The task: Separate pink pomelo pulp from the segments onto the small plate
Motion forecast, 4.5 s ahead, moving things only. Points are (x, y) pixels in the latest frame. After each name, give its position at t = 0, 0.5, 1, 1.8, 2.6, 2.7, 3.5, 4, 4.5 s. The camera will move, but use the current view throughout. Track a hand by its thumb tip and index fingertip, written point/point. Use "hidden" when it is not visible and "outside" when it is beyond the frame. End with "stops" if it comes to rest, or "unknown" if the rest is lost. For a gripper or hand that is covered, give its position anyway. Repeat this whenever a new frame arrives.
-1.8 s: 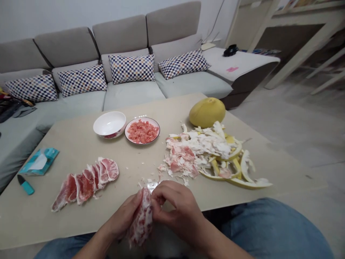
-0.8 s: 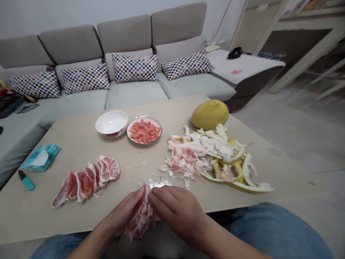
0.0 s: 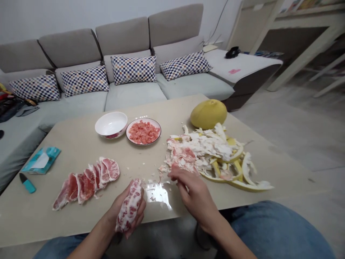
pink pomelo segment with white pith: (129, 206) (138, 207) (136, 205) (139, 205) (140, 205) (140, 205) (137, 212) (134, 205) (138, 196)
left hand: (133, 179)/(136, 205) (135, 188)/(137, 204) (132, 183)/(137, 200) (133, 187)/(139, 201) (134, 189)/(140, 202) (135, 191)/(140, 205) (137, 186)/(145, 222) (136, 182)/(146, 198) (131, 175)/(147, 172)
right hand: (178, 179)/(169, 178) (147, 205)/(145, 208) (159, 184)/(169, 205) (146, 201)/(146, 203) (145, 203)/(147, 201) (146, 204)/(147, 203) (152, 201)/(150, 205) (173, 170)/(166, 171) (191, 166)/(190, 165)

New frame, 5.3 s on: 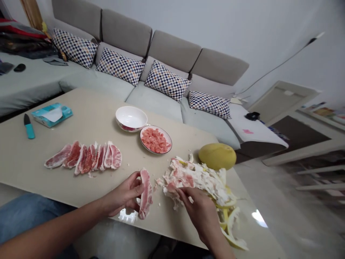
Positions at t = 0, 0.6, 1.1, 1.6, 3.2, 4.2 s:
pink pomelo segment with white pith: (144, 194) (144, 202) (146, 204) (146, 207) (142, 213) (150, 200)
left hand: (146, 184)/(148, 179) (153, 199)/(149, 187) (150, 205)/(147, 187) (154, 205)/(151, 190) (154, 212)/(155, 207) (157, 204)/(158, 191)
right hand: (179, 190)/(178, 191) (160, 191)/(156, 189) (155, 193)/(154, 198) (156, 192)/(157, 199) (163, 200)/(167, 206) (166, 191)/(164, 196)

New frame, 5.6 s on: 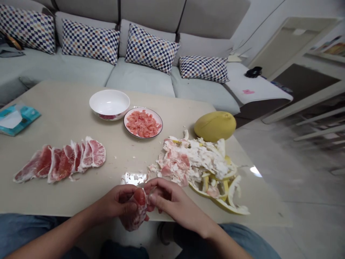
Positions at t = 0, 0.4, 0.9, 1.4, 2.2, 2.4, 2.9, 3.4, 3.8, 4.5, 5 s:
pink pomelo segment with white pith: (136, 209) (135, 210) (135, 199) (136, 203) (136, 176) (127, 185) (132, 194) (133, 197) (130, 193) (127, 188) (126, 190)
left hand: (138, 207)/(145, 204) (144, 237)/(141, 208) (144, 214)/(136, 207) (139, 217)/(144, 182) (129, 174)/(129, 161) (135, 187)/(132, 185) (139, 197)/(134, 185) (140, 203)/(135, 189) (132, 203)/(132, 184) (136, 190)/(123, 168) (134, 191)/(125, 165)
right hand: (148, 195)/(144, 190) (142, 206)/(150, 214) (168, 171)/(168, 178) (173, 168)/(169, 163) (144, 190)/(151, 191) (139, 205)/(136, 193) (145, 206)/(141, 212) (147, 214)/(141, 215) (145, 196)/(149, 200) (139, 199)/(147, 205) (148, 192)/(156, 206)

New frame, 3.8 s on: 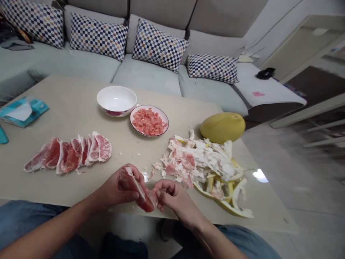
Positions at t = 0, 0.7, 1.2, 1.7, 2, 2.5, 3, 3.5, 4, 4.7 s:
pink pomelo segment with white pith: (137, 188) (133, 183) (133, 185) (134, 186) (134, 186) (139, 195) (137, 191) (135, 179) (133, 178) (132, 176)
thin pale membrane scrap: (153, 196) (154, 196) (154, 196) (152, 200) (151, 202) (156, 212) (181, 168) hidden hidden hidden
left hand: (139, 198)/(139, 179) (142, 186)/(129, 163) (142, 187)/(131, 160) (145, 190)/(146, 185) (146, 199)/(143, 196) (146, 213)/(151, 186) (140, 205)/(145, 178) (142, 180)/(142, 175) (136, 172)/(141, 173) (142, 183)/(135, 169)
right hand: (152, 192)/(155, 196) (145, 194)/(152, 201) (155, 188)/(162, 203) (149, 197)/(151, 207) (150, 196)/(158, 208) (152, 211)/(165, 212) (184, 167)/(190, 170) (157, 197)/(157, 175) (149, 193)/(145, 182) (148, 194)/(146, 182)

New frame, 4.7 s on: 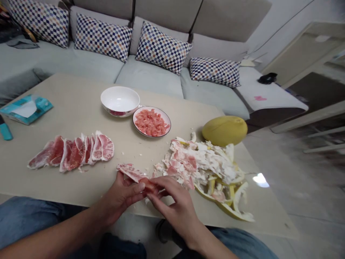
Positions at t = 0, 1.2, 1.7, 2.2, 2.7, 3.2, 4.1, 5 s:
pink pomelo segment with white pith: (135, 176) (132, 177) (132, 175) (131, 174) (132, 173) (124, 164) (123, 172) (122, 170)
small chunk of pink pulp: hidden hidden (150, 189) (150, 192) (157, 188) (160, 129) hidden hidden
left hand: (146, 183)/(138, 169) (147, 190)/(132, 164) (146, 184)/(133, 163) (145, 184)/(130, 161) (142, 181)/(134, 164) (131, 165)/(127, 161) (139, 178)/(130, 160) (136, 175)/(128, 160)
right hand: (151, 194)/(149, 182) (151, 195)/(146, 193) (155, 187)/(150, 185) (152, 191)/(152, 188) (160, 191)/(155, 184) (161, 128)/(159, 124) (142, 191)/(140, 187) (142, 184)/(141, 180)

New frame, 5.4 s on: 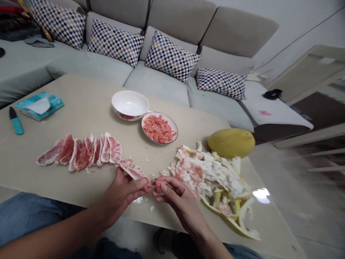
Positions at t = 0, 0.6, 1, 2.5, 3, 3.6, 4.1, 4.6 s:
small chunk of pink pulp: (158, 187) (168, 180) (162, 189) (153, 191) (152, 188) (155, 188) (158, 185) (155, 183)
left hand: (146, 179)/(138, 165) (145, 179)/(139, 166) (135, 176)/(134, 166) (153, 197)/(152, 189) (155, 192)/(153, 187) (153, 185)/(152, 187) (152, 183)/(152, 182) (152, 182)/(149, 181)
right hand: (161, 184)/(156, 181) (171, 177)/(165, 175) (165, 185)/(158, 178) (152, 194)/(153, 190) (152, 191)/(152, 186) (158, 189)/(157, 185) (163, 184)/(161, 182) (159, 185)/(157, 180)

